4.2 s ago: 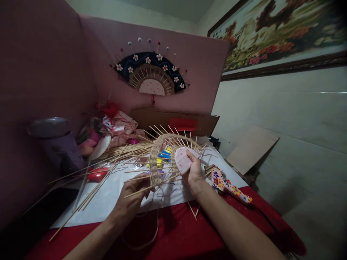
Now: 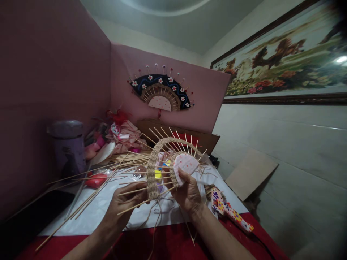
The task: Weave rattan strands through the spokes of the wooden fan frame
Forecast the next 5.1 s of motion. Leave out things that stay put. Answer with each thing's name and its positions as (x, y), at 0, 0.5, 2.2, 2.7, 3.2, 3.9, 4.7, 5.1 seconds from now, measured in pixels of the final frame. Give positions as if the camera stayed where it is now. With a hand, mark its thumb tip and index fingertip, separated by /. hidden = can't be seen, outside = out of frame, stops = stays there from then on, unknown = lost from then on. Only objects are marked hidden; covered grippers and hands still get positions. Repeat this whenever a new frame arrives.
thin tan rattan strand: (155, 231) (155, 231) (153, 246) hidden hidden (151, 258) stops
left hand: (150, 192)/(155, 186) (151, 193)/(155, 184) (151, 197)/(147, 202) unknown
right hand: (177, 170)/(173, 167) (178, 171)/(172, 168) (177, 172)/(172, 170) (177, 174)/(171, 171) (175, 176)/(168, 174) (175, 177)/(169, 175) (181, 170)/(166, 172) (179, 170)/(168, 170)

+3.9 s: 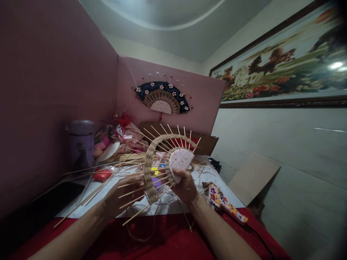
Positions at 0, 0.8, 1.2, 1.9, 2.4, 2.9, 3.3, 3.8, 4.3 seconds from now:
wooden spoked fan frame: (166, 164) (166, 165) (169, 162) (172, 161) (174, 160) (173, 161) stops
thin tan rattan strand: (152, 233) (151, 234) (151, 236) (146, 231) (142, 228) (140, 228) (139, 224) (136, 223) (134, 219)
left hand: (142, 179)/(145, 178) (144, 177)/(149, 174) (143, 179)/(148, 171) (149, 183)/(150, 180) (141, 172)/(140, 172) (141, 172)/(140, 175) (139, 170)/(137, 173) stops
right hand: (173, 170)/(168, 167) (178, 162)/(165, 165) (177, 164)/(168, 163) (178, 163)/(170, 162) (180, 162)/(171, 161) (179, 163)/(171, 162) (179, 163)/(174, 161) (179, 163)/(174, 161) (175, 165)/(170, 164)

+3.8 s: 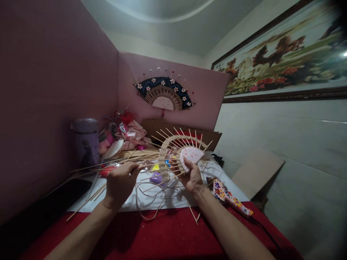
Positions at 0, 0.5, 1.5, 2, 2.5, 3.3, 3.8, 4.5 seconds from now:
thin tan rattan strand: (143, 216) (141, 212) (138, 200) (136, 195) (136, 192) (140, 198) stops
left hand: (143, 167)/(140, 169) (146, 167)/(141, 171) (153, 158)/(149, 162) (145, 159)/(144, 161) (143, 157)/(140, 162) (158, 166)/(159, 165) (160, 172)/(162, 172) (161, 172)/(164, 171)

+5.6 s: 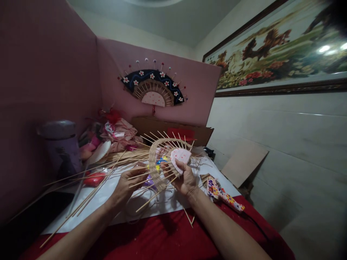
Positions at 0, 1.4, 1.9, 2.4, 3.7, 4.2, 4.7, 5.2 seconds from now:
wooden spoked fan frame: (168, 161) (161, 166) (159, 162) (163, 160) (168, 158) (170, 158) (168, 158) (159, 164)
right hand: (175, 161)/(169, 161) (173, 160)/(163, 164) (172, 162)/(157, 165) (168, 163)/(158, 165) (172, 160)/(165, 160) (172, 160)/(167, 159) (173, 160)/(167, 159) (167, 164)/(159, 165)

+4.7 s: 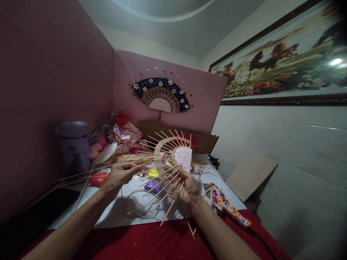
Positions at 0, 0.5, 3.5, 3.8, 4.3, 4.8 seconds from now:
wooden spoked fan frame: (172, 163) (163, 169) (157, 192) (157, 191) (152, 198) (152, 188)
thin tan rattan strand: (129, 212) (129, 210) (177, 157) (176, 160) (166, 167) hidden
left hand: (143, 167)/(141, 172) (145, 169)/(143, 174) (146, 175)/(149, 176) (146, 177)/(148, 174) (150, 162)/(154, 155) (151, 165)/(152, 152)
right hand: (177, 166)/(171, 164) (171, 169)/(163, 169) (175, 162)/(175, 161) (175, 164)/(176, 163) (169, 171)/(168, 171) (167, 173)/(166, 174)

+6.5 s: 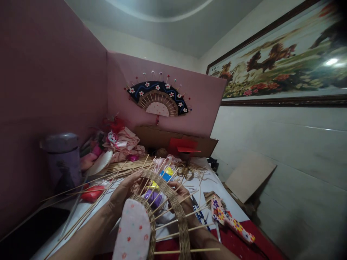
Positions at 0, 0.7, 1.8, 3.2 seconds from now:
wooden spoked fan frame: (153, 222) (159, 223) hidden (138, 208)
thin tan rattan strand: (167, 184) (174, 180) (180, 179) (178, 197)
left hand: (144, 174)/(148, 174) (152, 193)/(155, 186) unknown
right hand: (168, 186)/(168, 186) (174, 180)/(172, 182) (190, 174)/(184, 182) (192, 197)/(187, 195)

